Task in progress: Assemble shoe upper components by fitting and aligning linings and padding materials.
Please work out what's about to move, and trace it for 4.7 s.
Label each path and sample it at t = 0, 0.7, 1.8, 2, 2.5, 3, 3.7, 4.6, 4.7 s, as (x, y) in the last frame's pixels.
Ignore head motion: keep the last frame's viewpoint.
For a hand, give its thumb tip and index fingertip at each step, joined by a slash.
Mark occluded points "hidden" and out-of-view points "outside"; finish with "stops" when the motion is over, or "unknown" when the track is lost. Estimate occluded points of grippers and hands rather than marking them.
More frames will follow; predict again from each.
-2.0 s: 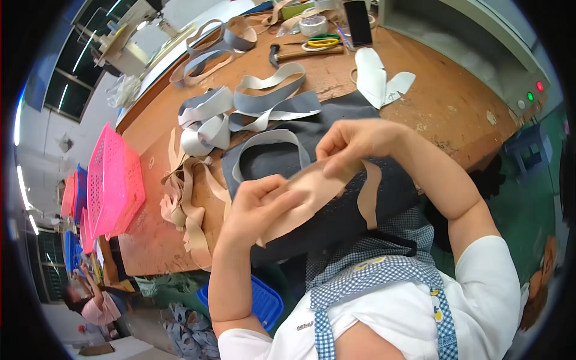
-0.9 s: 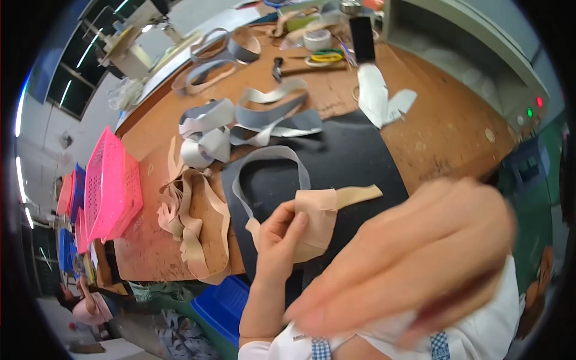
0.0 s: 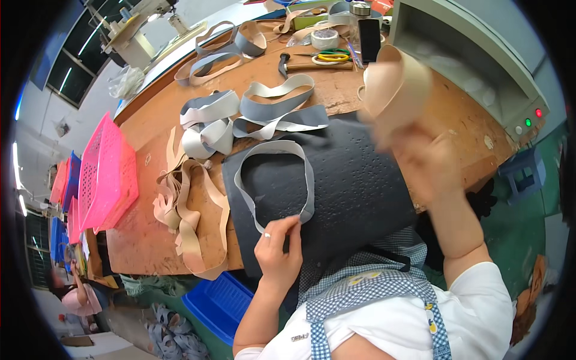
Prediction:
beige lining strip: (396, 92) (352, 199) (292, 183) (295, 184) (293, 174) (282, 189) (275, 188) (287, 186) (288, 186)
grey-blue shoe upper loop: (275, 183) (275, 183) (317, 178) (318, 184) (318, 189) (320, 183) (310, 190) (307, 194) (307, 195)
left hand: (297, 225)/(297, 220) (341, 228)/(342, 233) (288, 225)/(285, 217) (290, 228)/(283, 215) (288, 223)/(286, 206) (283, 223)/(278, 217) (281, 237)/(282, 222) (286, 243)/(285, 228) (288, 242)/(286, 228)
right hand: (399, 141)/(387, 118) (351, 231)/(344, 225) (305, 197)/(293, 187) (312, 209)/(300, 203) (311, 209)/(301, 203) (313, 202)/(316, 173) (311, 206)/(291, 188) (291, 216)/(286, 198) (292, 217)/(287, 201)

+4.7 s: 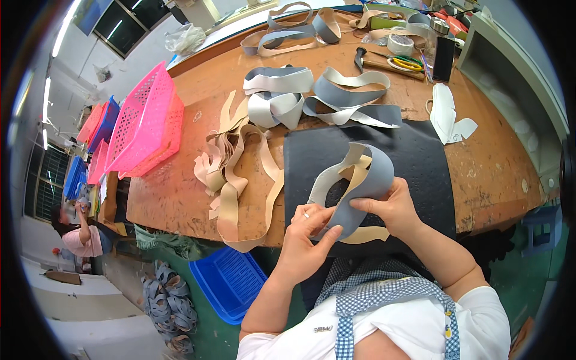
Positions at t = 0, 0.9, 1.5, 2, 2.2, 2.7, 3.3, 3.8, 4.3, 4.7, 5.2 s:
beige lining strip: (356, 175) (361, 185) (360, 180) (350, 173) (339, 130) (378, 160) (380, 166) (365, 165) (361, 171) (350, 178) (351, 178)
grey-blue shoe upper loop: (364, 189) (365, 205) (364, 205) (357, 192) (325, 144) (329, 182) (338, 178) (339, 181) (329, 186) (315, 200) (312, 201)
left hand: (342, 230)/(343, 216) (350, 232)/(349, 224) (348, 233)/(346, 230) (340, 227)/(334, 224) (319, 212)/(319, 207) (327, 210)/(320, 200) (327, 207)/(326, 190) (317, 189)/(313, 182) (330, 206)/(333, 186) (330, 216)/(327, 197) (322, 210)/(325, 198)
right hand: (354, 205)/(350, 189) (367, 204)/(361, 188) (369, 192)/(362, 183) (364, 151)/(362, 143) (366, 122)/(360, 111) (359, 212)/(363, 195) (365, 210)/(371, 202) (370, 209)/(371, 203) (361, 219)/(363, 212) (352, 231)/(354, 217) (350, 231)/(355, 218)

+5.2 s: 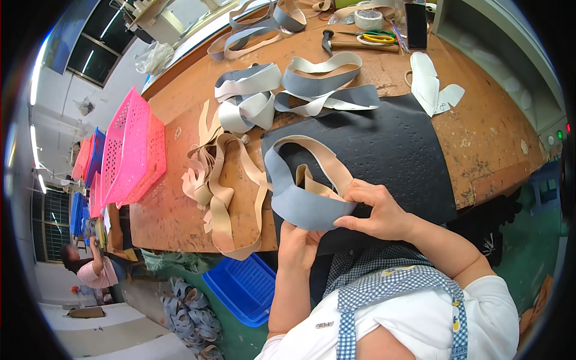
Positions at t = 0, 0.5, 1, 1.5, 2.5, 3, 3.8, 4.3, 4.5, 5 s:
beige lining strip: (334, 171) (333, 173) (334, 175) (340, 171) (343, 176) (343, 174) (338, 166) (339, 167) (339, 167) (274, 201)
grey-blue shoe upper loop: (300, 200) (294, 197) (297, 199) (306, 192) (309, 200) (313, 199) (313, 192) (312, 193) (312, 191) (296, 144)
left hand: (309, 208)/(311, 194) (317, 220)/(311, 207) (322, 218)/(315, 207) (328, 216)/(323, 204) (311, 207)/(307, 201) (311, 205)/(310, 207) (324, 207)/(319, 205) (322, 206)/(315, 203) (323, 206)/(315, 200) (351, 195)/(350, 174)
right hand: (340, 226)/(344, 211) (338, 230)/(344, 219) (339, 232)/(345, 220) (343, 221)/(355, 215) (346, 220)/(353, 218) (337, 219)/(343, 217) (333, 206)/(341, 205) (336, 209)/(343, 212) (338, 207)/(343, 212) (379, 199)/(376, 195)

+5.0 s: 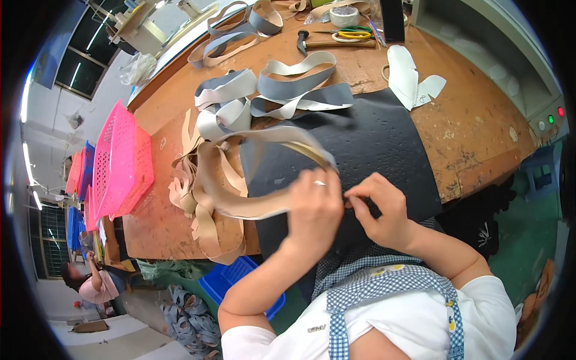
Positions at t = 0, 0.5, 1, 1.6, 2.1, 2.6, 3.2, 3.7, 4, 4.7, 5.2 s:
beige lining strip: (252, 206) (306, 205) (292, 211) (299, 218) (303, 216) (309, 217) (310, 216) (305, 212) (307, 176) (347, 217) (331, 217)
grey-blue shoe upper loop: (270, 148) (297, 162) (296, 165) (317, 184) (318, 185) (325, 185) (326, 182) (313, 179) (307, 107) (360, 174) (360, 174)
left hand: (329, 195)/(326, 175) (346, 215)/(346, 193) (328, 214)/(329, 187) (332, 215)/(339, 195) (340, 220)/(345, 191) (344, 220)/(349, 191) (350, 217)/(364, 187) (358, 209)/(367, 185) (362, 200)/(350, 168) (320, 222)/(321, 208) (335, 222)/(340, 222)
right hand: (356, 199)/(353, 195) (357, 216)/(357, 208) (352, 210)/(354, 192) (367, 189)/(367, 184) (367, 186)/(370, 184) (386, 188)/(390, 188) (383, 187)/(391, 189) (355, 169)/(351, 153) (347, 115)/(339, 114) (372, 216)/(365, 202) (354, 222)/(351, 214)

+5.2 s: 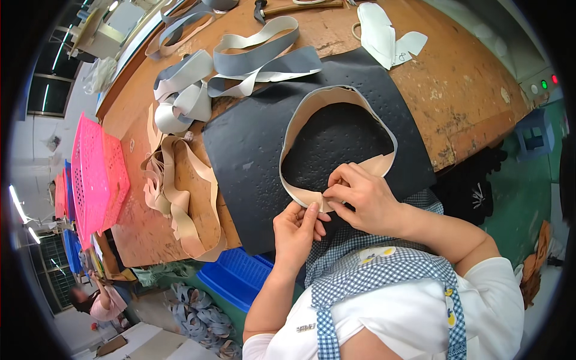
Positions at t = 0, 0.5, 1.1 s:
beige lining strip: (311, 198) (354, 178) (361, 172)
grey-blue shoe upper loop: (337, 146) (343, 147) (361, 134)
left hand: (316, 203)/(322, 202) (314, 207)/(310, 197) (340, 203)/(343, 180)
right hand: (337, 202)/(332, 193) (357, 192)/(358, 187) (381, 182)/(379, 174)

